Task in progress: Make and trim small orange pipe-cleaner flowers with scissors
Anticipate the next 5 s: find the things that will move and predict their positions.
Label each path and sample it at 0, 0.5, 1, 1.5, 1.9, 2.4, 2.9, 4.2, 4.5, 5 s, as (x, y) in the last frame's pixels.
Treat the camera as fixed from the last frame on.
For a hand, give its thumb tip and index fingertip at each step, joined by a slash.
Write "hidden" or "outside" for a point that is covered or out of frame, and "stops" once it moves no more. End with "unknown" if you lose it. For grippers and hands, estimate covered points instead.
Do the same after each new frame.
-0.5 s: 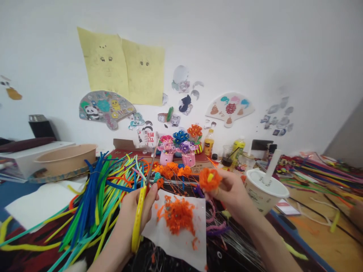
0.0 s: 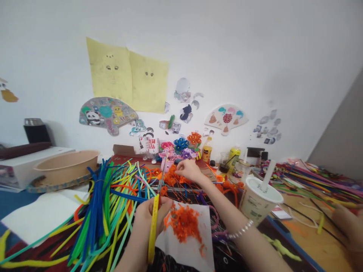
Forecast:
yellow-handled scissors: (158, 193) (157, 193) (167, 180) (166, 184) (164, 187) (166, 190) (168, 191) (170, 194) stops
orange pipe-cleaner flower with yellow center: (181, 178) (189, 178) stops
left hand: (177, 196)/(170, 209) (172, 197)/(162, 215) (181, 185)/(169, 198) unknown

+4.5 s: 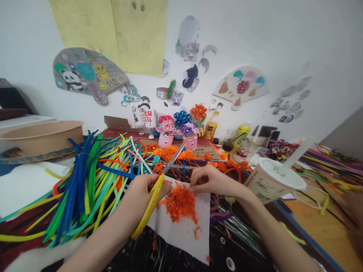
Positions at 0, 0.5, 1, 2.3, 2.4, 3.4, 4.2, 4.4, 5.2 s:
yellow-handled scissors: (163, 175) (164, 175) (165, 176) (166, 177) (166, 177) (168, 179) stops
left hand: (173, 186)/(159, 196) (173, 186)/(160, 197) (172, 187)/(159, 197) (174, 189)/(161, 199) (175, 189)/(160, 199) (175, 193)/(161, 201) (175, 196)/(164, 202) (173, 197)/(164, 202) (176, 193)/(163, 202)
right hand: (190, 193)/(192, 193) (190, 175)/(189, 177) (188, 177)/(188, 179) (194, 180)/(191, 181) (194, 178)/(192, 180) (191, 179)/(192, 181) (190, 173)/(190, 174) (189, 175)/(189, 177) (184, 176)/(186, 179)

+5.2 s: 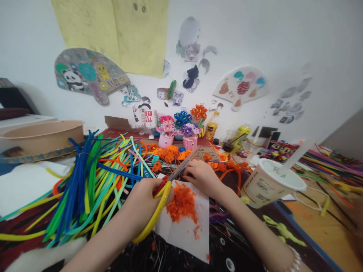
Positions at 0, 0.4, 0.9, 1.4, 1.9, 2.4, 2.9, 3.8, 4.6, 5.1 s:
yellow-handled scissors: (169, 180) (170, 180) (170, 181) (170, 182) (170, 181) (169, 181) (170, 182) (167, 181) (158, 169) hidden
left hand: (176, 193)/(163, 202) (176, 193)/(164, 202) (175, 193)/(163, 202) (175, 193)/(162, 202) (176, 194)/(164, 204) (175, 193)/(161, 202) (176, 193)/(163, 203) (174, 192)/(164, 203) (176, 177)/(163, 190) unknown
right hand: (184, 176)/(186, 179) (190, 173)/(191, 176) (186, 177)/(187, 179) (189, 173)/(191, 176) (186, 186)/(188, 190) (192, 178)/(191, 181) (189, 180)/(188, 182) (188, 194)/(189, 196) (206, 163)/(204, 162) (198, 158)/(197, 155)

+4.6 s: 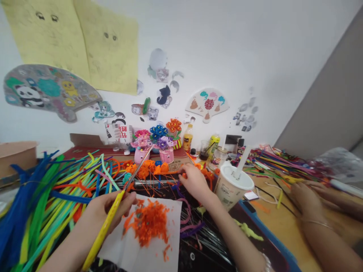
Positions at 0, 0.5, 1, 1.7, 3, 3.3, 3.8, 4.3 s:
yellow-handled scissors: (124, 191) hidden hidden (100, 186) (117, 186) (123, 190) (125, 187) (125, 187)
orange pipe-cleaner flower with long stem: hidden hidden hidden (137, 200) (146, 192) (141, 196) (144, 208) (145, 196)
right hand: (181, 176)/(179, 175) (175, 171)/(174, 169) (178, 164)/(178, 166) (132, 206)/(128, 209) (160, 179)/(154, 179) (149, 171)/(146, 172) (156, 201)/(155, 197) (153, 195)/(154, 196)

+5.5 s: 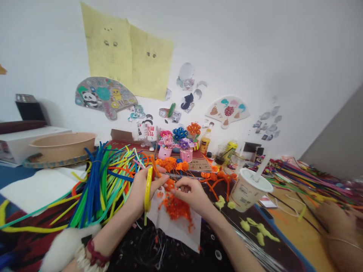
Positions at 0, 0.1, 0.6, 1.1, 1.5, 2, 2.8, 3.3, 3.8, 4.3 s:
right hand: (170, 192)/(173, 193) (172, 193)/(174, 195) (174, 188)/(175, 194) (177, 192)/(176, 200) (177, 196)/(175, 195) (175, 189)/(176, 195) (175, 193)/(175, 196) (175, 191)/(175, 196) (179, 189)/(178, 196) (178, 197)/(176, 194)

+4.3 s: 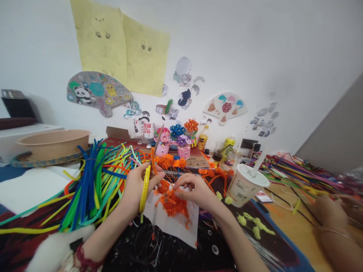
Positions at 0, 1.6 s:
yellow-handled scissors: (150, 165) (136, 160)
left hand: (165, 173)/(160, 172) (160, 166)/(153, 167)
right hand: (175, 194)/(173, 191) (177, 185)/(170, 185)

